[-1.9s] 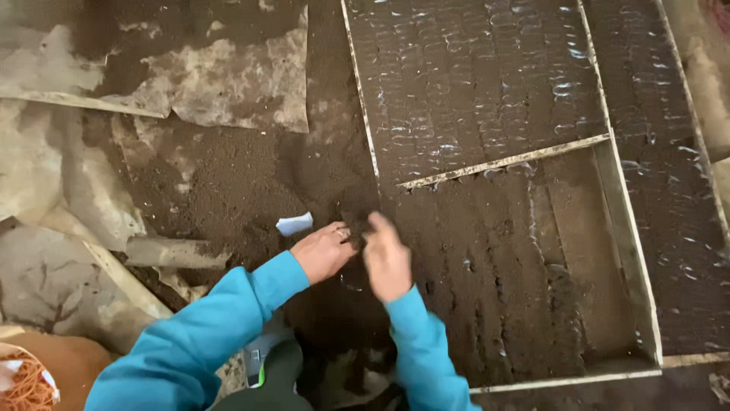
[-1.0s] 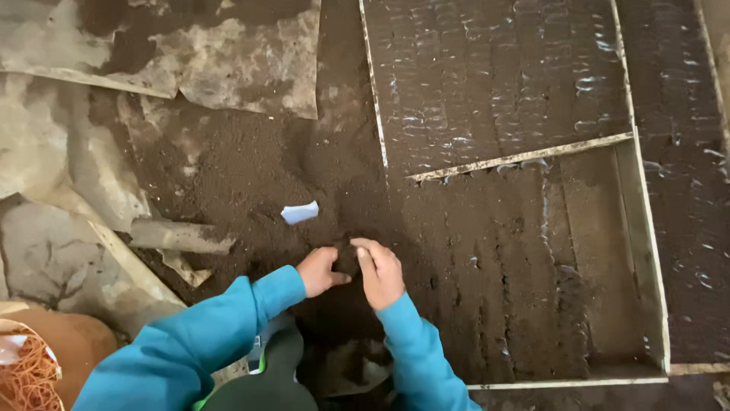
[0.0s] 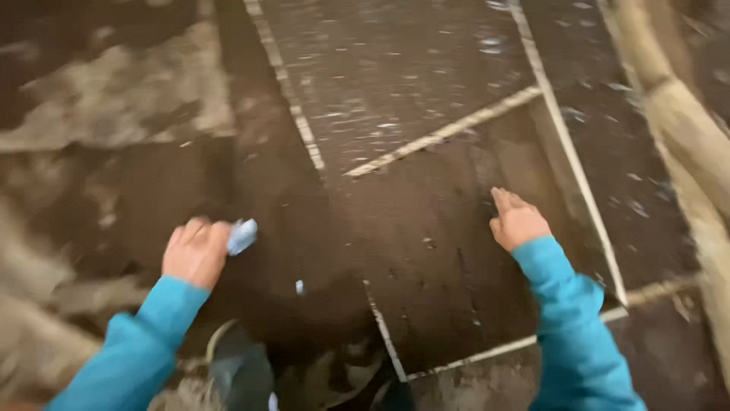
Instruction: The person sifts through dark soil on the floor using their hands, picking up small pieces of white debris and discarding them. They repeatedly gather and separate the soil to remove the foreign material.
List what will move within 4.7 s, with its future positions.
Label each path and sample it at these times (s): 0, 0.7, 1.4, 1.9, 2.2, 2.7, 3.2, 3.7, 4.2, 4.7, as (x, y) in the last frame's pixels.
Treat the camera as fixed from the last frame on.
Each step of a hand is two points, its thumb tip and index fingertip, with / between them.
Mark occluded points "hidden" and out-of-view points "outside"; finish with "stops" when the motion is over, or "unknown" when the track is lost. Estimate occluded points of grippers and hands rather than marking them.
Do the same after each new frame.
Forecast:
small plastic soil bag: (240, 241) (296, 260) (298, 258) (292, 284) (294, 289) (306, 281) (501, 208) hidden hidden hidden
small plastic soil bag: hidden hidden hidden (331, 212) (331, 212) (331, 212) (331, 212) (327, 210) (291, 276) (261, 272)
left hand: (225, 241)/(221, 240) (298, 256)/(297, 254) (301, 261)/(292, 263) (308, 301)/(293, 265) (303, 301)/(302, 288) (298, 296)/(303, 247) (299, 289)/(309, 257) (302, 293)/(313, 275) (295, 289)/(277, 245) (253, 267)/(253, 259)
right hand: (497, 222)/(496, 192) (285, 175)/(306, 182) (300, 190)/(293, 197) (321, 273)/(322, 239) (298, 276)/(303, 271) (305, 302)/(307, 255) (510, 209)/(501, 197) (338, 246)/(327, 215) (300, 282)/(296, 278) (279, 267)/(274, 268)

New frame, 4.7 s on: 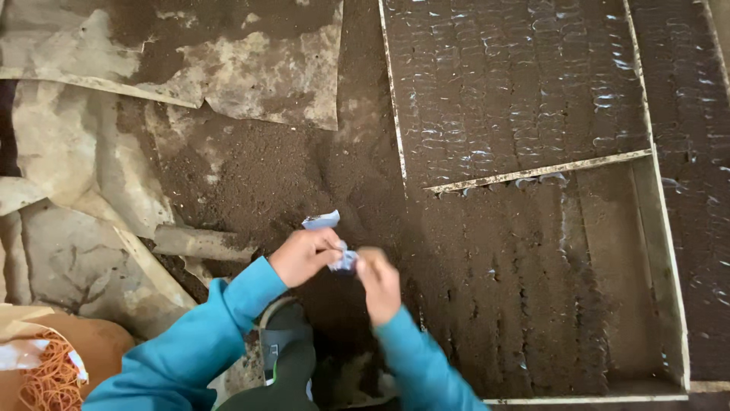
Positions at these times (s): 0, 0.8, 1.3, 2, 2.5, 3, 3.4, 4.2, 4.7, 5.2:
small plastic soil bag: (343, 260) (372, 261) (371, 260) (369, 274) (365, 277) (587, 252) hidden hidden hidden hidden
left hand: (340, 254)/(342, 247) (377, 266)/(364, 268) (373, 266)/(365, 264) (368, 293)/(363, 275) (373, 289)/(365, 275) (309, 235)/(316, 207) (313, 226)/(311, 227) (368, 265)/(368, 264) (375, 268)/(377, 269) (370, 269)/(369, 266)
right hand: (363, 260)/(355, 260) (387, 206)/(373, 214) (384, 194)/(382, 206) (352, 284)/(366, 273) (384, 277)/(371, 269) (596, 259)/(593, 240) (557, 257)/(561, 225) (378, 205)/(376, 214) (379, 201)/(373, 211) (367, 199)/(372, 206)

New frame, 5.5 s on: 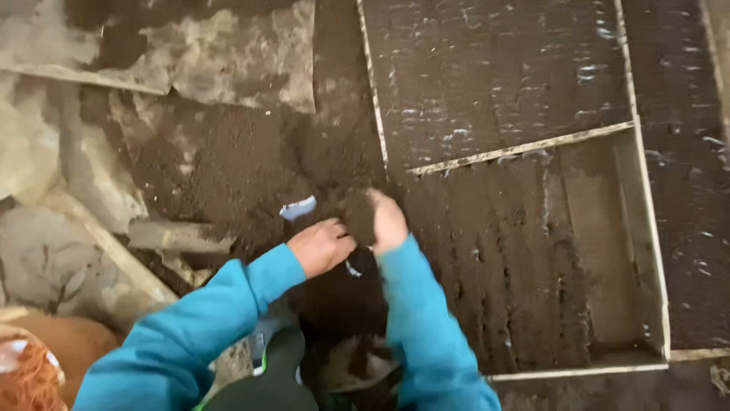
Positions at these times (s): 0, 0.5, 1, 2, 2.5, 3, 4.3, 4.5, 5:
small plastic soil bag: (351, 263) (336, 257) (359, 258) hidden hidden hidden hidden hidden hidden
small plastic soil bag: hidden hidden hidden (308, 203) (339, 247) (352, 236) (351, 234) (355, 238) (353, 242)
left hand: (352, 249)/(346, 247) (345, 281)/(332, 241) (359, 272)/(369, 221) (291, 192)/(293, 189) (339, 247)/(337, 244) (352, 232)/(349, 233) (350, 230)/(344, 231) (353, 241)/(347, 239) (351, 243)/(349, 242)
right hand: (360, 193)/(346, 197) (358, 233)/(374, 204) (364, 271)/(365, 246) (364, 168)/(361, 133) (358, 168)/(353, 169) (355, 172)/(350, 187) (382, 192)/(373, 186) (367, 252)/(362, 207) (360, 189)/(361, 194)

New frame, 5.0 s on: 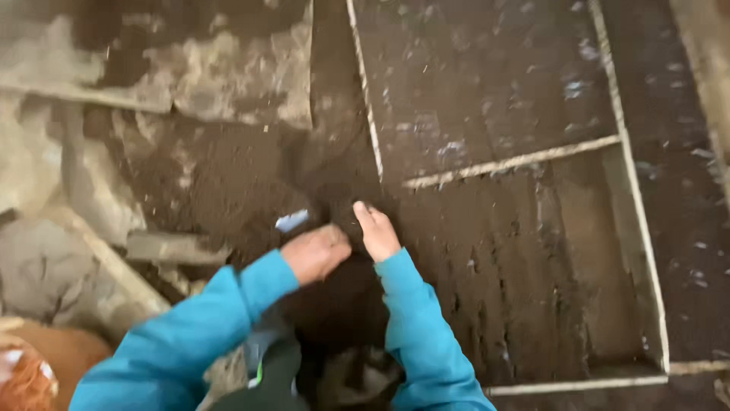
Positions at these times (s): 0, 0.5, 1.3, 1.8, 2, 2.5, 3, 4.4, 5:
small plastic soil bag: (347, 256) (331, 279) (332, 261) (352, 254) (478, 242) hidden hidden hidden hidden
small plastic soil bag: hidden hidden (339, 284) (339, 284) (339, 284) (339, 284) (345, 266) (344, 257) (340, 244)
left hand: (345, 257)/(343, 255) (342, 308)/(342, 270) (341, 277)/(338, 263) (358, 267)/(354, 212) (347, 261)/(347, 213) (336, 253)/(342, 239) (348, 282)/(337, 266) (350, 253)/(354, 254) (341, 249)/(340, 245)
right hand: (353, 203)/(355, 208) (351, 282)/(358, 233) (342, 221)/(357, 209) (357, 267)/(356, 243) (496, 243)/(485, 229) (514, 235)/(521, 212) (349, 267)/(346, 267) (359, 181)/(341, 202) (328, 189)/(334, 194)

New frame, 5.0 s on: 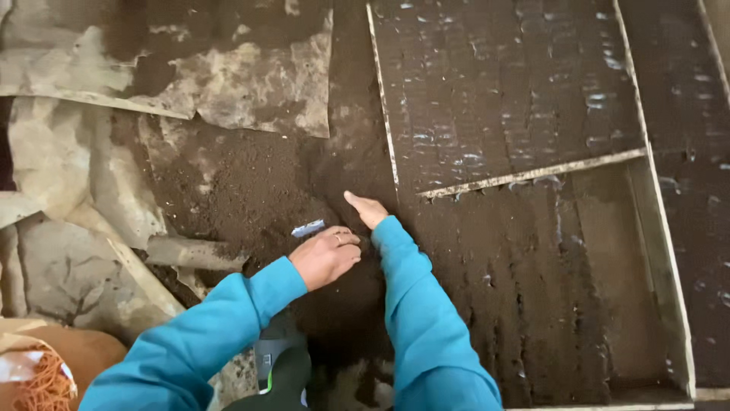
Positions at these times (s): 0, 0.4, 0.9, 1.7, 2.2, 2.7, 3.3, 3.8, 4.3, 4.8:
small plastic soil bag: (357, 253) (359, 252) (345, 270) (568, 233) hidden hidden hidden hidden hidden hidden
small plastic soil bag: hidden hidden hidden hidden (307, 227) (349, 263) (361, 262) (366, 258) (362, 251) (361, 250)
left hand: (358, 258)/(357, 254) (360, 257)/(353, 256) (354, 289)/(338, 286) (305, 230)/(305, 223) (298, 221)/(294, 221) (351, 264)/(348, 259) (358, 264)/(360, 261) (369, 264)/(363, 259) (363, 257)/(352, 260) (363, 261)/(356, 259)
right hand: (345, 196)/(350, 201) (371, 259)/(368, 227) (357, 256)/(348, 249) (576, 241)/(564, 225) (428, 208)/(420, 184) (353, 189)/(348, 195) (350, 201)/(351, 203) (359, 196)/(375, 191) (379, 207)/(360, 215) (369, 223)/(361, 217)

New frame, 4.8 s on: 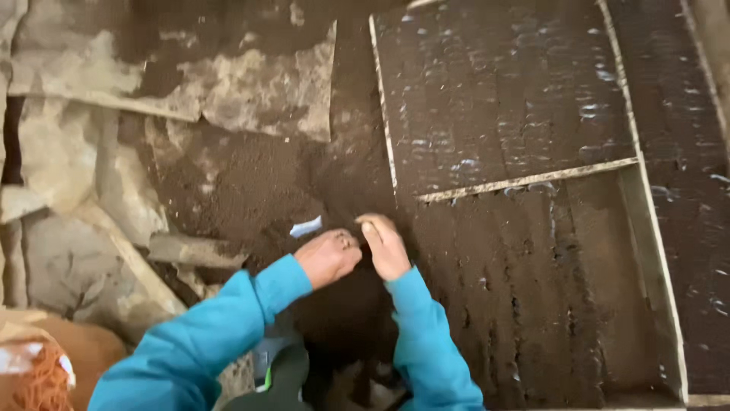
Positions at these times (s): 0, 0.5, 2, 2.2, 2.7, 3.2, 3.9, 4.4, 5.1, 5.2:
small plastic soil bag: (358, 251) (343, 274) (566, 223) (560, 236) hidden hidden hidden hidden hidden hidden
small plastic soil bag: hidden hidden hidden hidden hidden (347, 242) (363, 275) (367, 261) (363, 256) (363, 270)
left hand: (360, 262)/(353, 260) (357, 296)/(349, 280) (293, 235)/(296, 225) (302, 233)/(295, 230) (300, 235)/(303, 228) (336, 242)/(336, 239) (364, 267)/(365, 265) (367, 266)/(362, 263) (362, 264)/(357, 262) (359, 281)/(354, 278)
right hand: (367, 224)/(359, 219) (342, 285)/(367, 240) (574, 231)/(567, 212) (565, 242)/(558, 230) (376, 177)/(366, 141) (346, 254)/(351, 233) (348, 202)/(354, 205) (363, 195)/(372, 190) (381, 260)/(377, 225) (374, 278)/(377, 235)

